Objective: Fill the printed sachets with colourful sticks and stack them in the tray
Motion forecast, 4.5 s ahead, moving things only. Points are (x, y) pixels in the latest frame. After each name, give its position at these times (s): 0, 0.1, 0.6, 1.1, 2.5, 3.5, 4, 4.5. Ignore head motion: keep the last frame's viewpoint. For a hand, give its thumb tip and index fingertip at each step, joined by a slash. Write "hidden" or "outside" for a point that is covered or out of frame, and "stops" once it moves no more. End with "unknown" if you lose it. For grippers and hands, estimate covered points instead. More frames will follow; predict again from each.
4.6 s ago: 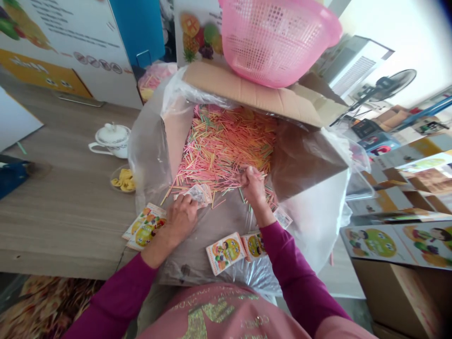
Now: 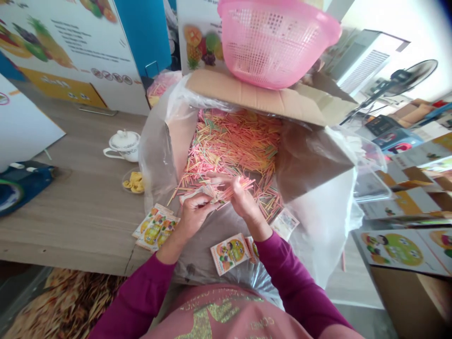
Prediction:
printed sachet: (206, 201) (210, 200) (219, 203) (222, 217) (161, 230) stops
bunch of colourful sticks: (237, 186) (229, 192) (229, 198) hidden hidden hidden hidden hidden
left hand: (220, 203)/(217, 205) (222, 203)/(218, 205) (230, 209)/(228, 205) (230, 217)/(234, 217) (201, 209)/(203, 211) (197, 206)/(199, 209) stops
right hand: (234, 176)/(207, 183) (224, 185)/(204, 189) (229, 184)/(210, 185) (236, 200)/(217, 183) (233, 176)/(231, 175) (231, 181)/(229, 180) (227, 178)/(228, 180) unknown

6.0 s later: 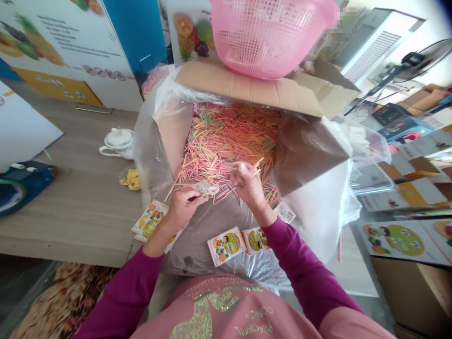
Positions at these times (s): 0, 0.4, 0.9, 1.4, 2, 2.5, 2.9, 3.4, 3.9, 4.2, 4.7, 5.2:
printed sachet: (200, 191) (205, 198) (207, 199) (212, 215) (176, 241) stops
printed sachet: hidden hidden hidden (193, 192) (193, 192) (193, 192) (199, 192) (199, 192) (203, 186) (209, 190) (211, 186) (215, 190)
bunch of colourful sticks: (247, 170) (233, 182) (223, 190) hidden hidden hidden hidden hidden hidden hidden hidden hidden
bunch of colourful sticks: hidden hidden hidden hidden hidden (229, 153) (229, 158) (229, 166) (229, 171) (245, 166) (234, 170) hidden
left hand: (205, 197)/(202, 202) (215, 200)/(212, 203) (218, 204)/(215, 203) (213, 220)/(213, 221) (198, 201)/(202, 201) (202, 196)/(203, 200) (195, 192)/(195, 201) (195, 194)/(194, 201) (217, 189)/(209, 194) (220, 192)/(213, 193) (221, 189)/(218, 187) (223, 179)/(222, 183)
right hand: (240, 164)/(230, 167) (229, 172)/(208, 184) (220, 182)/(202, 197) (206, 196)/(197, 195) (207, 152)/(205, 147) (220, 152)/(222, 158) unknown

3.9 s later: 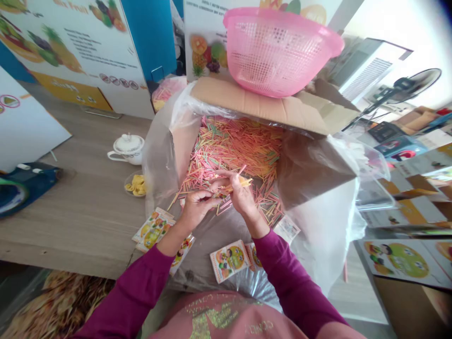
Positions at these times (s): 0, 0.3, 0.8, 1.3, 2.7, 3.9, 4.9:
printed sachet: (210, 196) (216, 200) (218, 196) (223, 201) (183, 252) (183, 252) hidden
printed sachet: hidden hidden hidden hidden (203, 199) (210, 200) (182, 255)
bunch of colourful sticks: (238, 183) (256, 179) (243, 182) hidden hidden hidden hidden
left hand: (224, 200)/(215, 204) (226, 202)/(219, 204) (228, 200)/(225, 197) (232, 190)/(229, 193) (199, 198)/(202, 204) (222, 204)/(211, 210) (200, 210)/(205, 209)
right hand: (234, 173)/(214, 174) (256, 169)/(230, 171) (237, 175)/(213, 182) (226, 189)/(215, 180) unknown

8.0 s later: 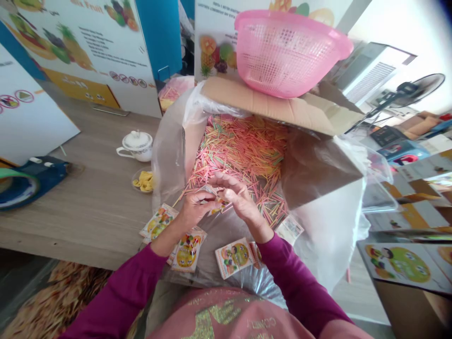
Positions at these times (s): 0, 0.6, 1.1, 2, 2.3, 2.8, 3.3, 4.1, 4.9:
printed sachet: (216, 199) (197, 254) stops
bunch of colourful sticks: hidden hidden hidden (231, 147) (231, 155) (230, 168) (242, 159) (237, 173) (248, 165)
left hand: (224, 202)/(219, 203) (200, 219)/(208, 213) (208, 207)/(212, 210) (207, 203)/(209, 207) (205, 201)/(208, 204) (207, 202)/(209, 204) (198, 198)/(201, 203) (199, 200)/(201, 204) (213, 196)/(206, 199)
right hand: (222, 191)/(211, 178) (250, 162)/(249, 163) (230, 149)/(231, 146) (228, 150)/(224, 148) unknown

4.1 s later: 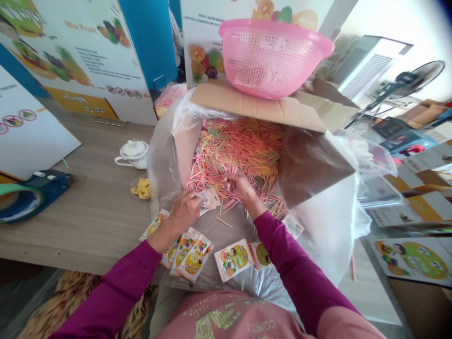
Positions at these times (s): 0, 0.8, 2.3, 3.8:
printed sachet: (206, 200) (206, 198) (207, 197) (208, 227)
bunch of colourful sticks: (232, 175) (242, 167) (226, 181) hidden
left hand: (197, 204)/(199, 208) (210, 199)/(203, 203) (217, 195)/(213, 197) (218, 227)/(217, 229)
right hand: (223, 175)/(230, 176) (232, 160)/(235, 167) (225, 172)/(212, 175) (212, 221)/(208, 225)

